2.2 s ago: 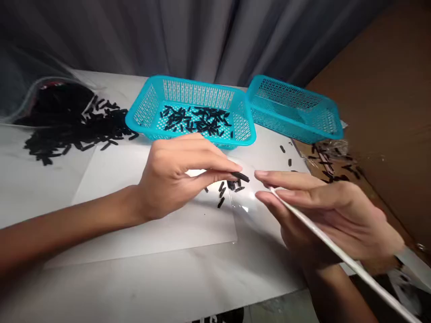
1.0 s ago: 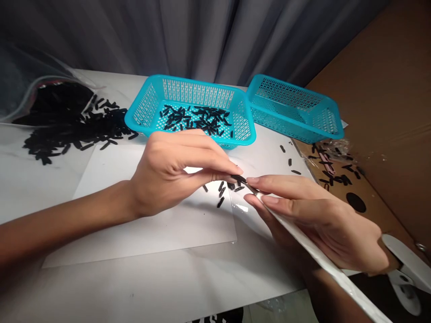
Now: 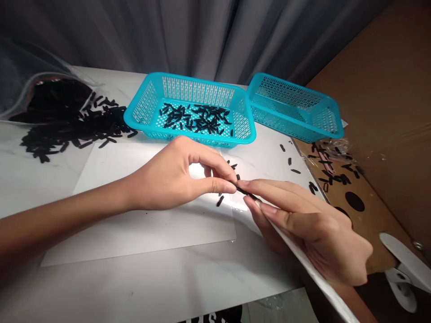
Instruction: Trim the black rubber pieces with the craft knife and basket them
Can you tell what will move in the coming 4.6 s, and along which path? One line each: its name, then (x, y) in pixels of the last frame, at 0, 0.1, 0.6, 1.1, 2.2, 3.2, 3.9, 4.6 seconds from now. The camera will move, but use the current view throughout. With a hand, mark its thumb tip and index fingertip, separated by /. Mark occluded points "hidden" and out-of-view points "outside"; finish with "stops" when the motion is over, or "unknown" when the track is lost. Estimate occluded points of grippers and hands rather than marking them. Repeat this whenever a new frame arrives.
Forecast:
craft knife with white wrapped handle: (311, 271) (311, 270) (398, 171) hidden (292, 260) (284, 250) (281, 256) (299, 246)
small black rubber piece: (241, 189) (242, 190) (247, 194) (247, 192) (247, 194) (249, 193) (229, 145) hidden
small black rubber piece: (206, 187) (206, 187) (206, 187) (206, 187) (206, 187) (206, 187) (206, 187) (219, 184)
left hand: (236, 187)/(240, 190) (238, 187)/(242, 192) (247, 192)/(254, 202) (246, 191)/(255, 203) (245, 188)/(243, 194) (246, 188)/(240, 198) (222, 145)/(218, 147) (218, 180)/(218, 183)
right hand: (249, 199)/(245, 217) (253, 197)/(248, 216) (304, 144)/(320, 154) unknown

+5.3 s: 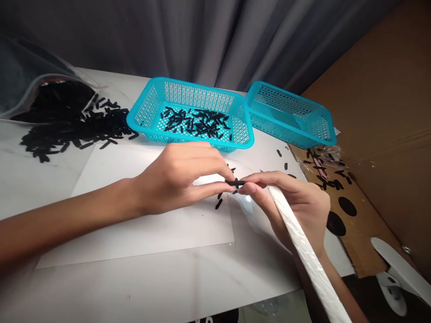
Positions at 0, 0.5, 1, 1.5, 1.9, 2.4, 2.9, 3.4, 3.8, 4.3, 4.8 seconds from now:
craft knife with white wrapped handle: (307, 256) (305, 256) (306, 257) (305, 258) (301, 258) (298, 256) (304, 254) (299, 257) (299, 259) (234, 214) (275, 226)
small black rubber piece: (235, 183) (237, 184) (239, 185) (239, 186) (241, 191) (242, 190) (246, 190) (247, 190) (247, 189) hidden hidden
left hand: (236, 188)/(233, 189) (239, 188)/(232, 190) (236, 185)/(232, 188) (241, 187)/(234, 193) (243, 195)/(237, 199) (243, 193)/(239, 204) (244, 191)/(236, 200) (246, 188)/(239, 197) (244, 187)/(240, 196) (198, 133)/(196, 128) (209, 172)/(209, 170)
right hand: (244, 185)/(243, 187) (243, 187)/(245, 185) (242, 190)/(245, 187) (242, 190)/(244, 187) (241, 191)/(241, 189) (242, 190)/(243, 187) (248, 189)/(255, 186) (251, 191)/(257, 189) (250, 190)/(257, 188) (222, 191)/(227, 168) (238, 172)/(235, 167)

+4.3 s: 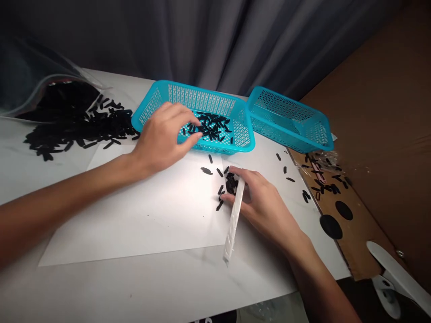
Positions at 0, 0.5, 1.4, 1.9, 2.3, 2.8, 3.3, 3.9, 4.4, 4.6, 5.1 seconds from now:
craft knife with white wrapped handle: (234, 215) (275, 228) (277, 240) (292, 231) (288, 233) (285, 235) (284, 238) (289, 241) (303, 248) (307, 252) (301, 255)
small black rubber piece: (207, 170) (206, 170) (227, 176) (227, 175) (227, 174) (228, 175) (227, 176) (229, 178) (240, 186) (242, 189) (247, 195)
left hand: (201, 135)/(199, 131) (210, 173)/(210, 172) (223, 179)/(225, 174) (223, 176)/(224, 171) (223, 176)/(223, 172) (224, 177)/(223, 172) (224, 178)/(222, 175) (224, 180)/(223, 176) (233, 187)/(235, 185) (236, 191)/(238, 187) (239, 196)/(243, 201)
right hand: (223, 193)/(228, 170) (239, 175)/(237, 169) (229, 180)/(226, 181) (233, 177)/(226, 182) (232, 178)/(228, 175) (233, 179)/(233, 176) (232, 180)/(232, 177) (232, 181)/(233, 180) (241, 189)/(245, 186) (244, 193)/(249, 190) (250, 195)/(253, 197)

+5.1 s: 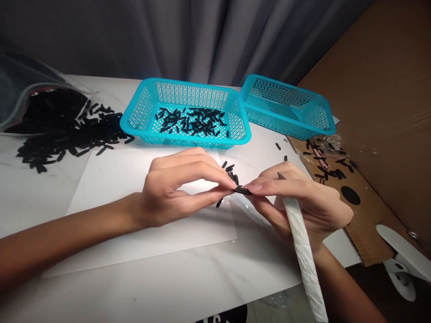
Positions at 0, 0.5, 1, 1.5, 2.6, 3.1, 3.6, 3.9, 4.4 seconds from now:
craft knife with white wrapped handle: (303, 249) (418, 222) (296, 250) (307, 251) (304, 250) (307, 251) (310, 253) stops
small black rubber piece: (242, 190) (419, 127) (236, 177) (241, 180) (243, 184) stops
left hand: (234, 192)/(238, 197) (227, 173)/(227, 167) (232, 178)/(230, 171) (233, 184)/(235, 170) (241, 189)/(240, 169) (238, 188)/(239, 168) (240, 190)/(237, 172) (239, 188)/(237, 171) (233, 183)/(238, 173)
right hand: (247, 189)/(248, 192) (397, 128)/(361, 132) (233, 184)/(234, 182) (241, 186)/(242, 179) (244, 188)/(247, 180) (245, 189)/(246, 181) (244, 189)/(245, 184) stops

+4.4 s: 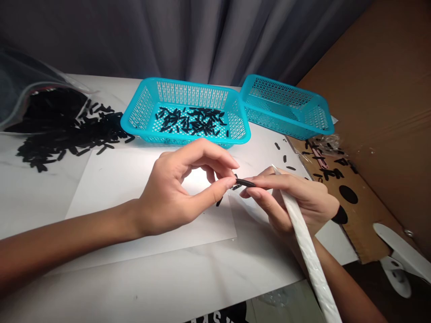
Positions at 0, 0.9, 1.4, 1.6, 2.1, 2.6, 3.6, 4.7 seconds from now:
craft knife with white wrapped handle: (308, 251) (298, 246) (238, 209) (234, 206) (246, 218) (250, 224) (260, 239) (269, 246)
small black rubber piece: (245, 183) (226, 146) hidden hidden hidden hidden hidden hidden
left hand: (232, 182)/(237, 172) (217, 148)/(220, 146) (217, 180)/(223, 171) (212, 171)/(215, 174) (225, 175)/(231, 164) (229, 178)/(228, 174) (233, 181)/(229, 177) (232, 177)/(232, 178)
right hand: (243, 187)/(242, 183) (237, 177)/(236, 174) (229, 183)/(225, 177) (228, 180)/(227, 175) (231, 178)/(231, 174) (232, 181)/(236, 176) (234, 184)/(239, 181) (235, 186)/(240, 183)

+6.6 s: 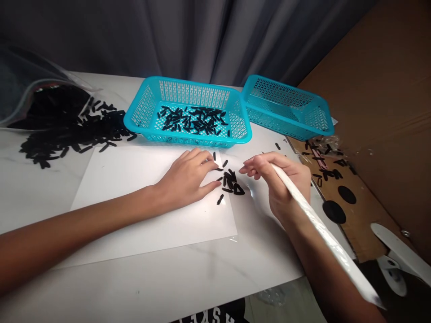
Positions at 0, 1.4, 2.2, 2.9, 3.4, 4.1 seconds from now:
craft knife with white wrapped handle: (322, 230) (279, 229) (290, 234) (289, 231) (292, 234) (297, 239)
small black rubber piece: (219, 170) (231, 170) (233, 170) (235, 171) stops
left hand: (220, 181)/(218, 169) (223, 169)/(227, 166) (229, 169)/(229, 165) (230, 171)/(231, 171) (231, 172)/(232, 170) (235, 176)/(235, 174)
right hand: (253, 157)/(246, 165) (234, 174)/(236, 172) (230, 176)/(230, 172) (236, 174)/(236, 170) (237, 174)/(237, 171) (236, 176)/(237, 175)

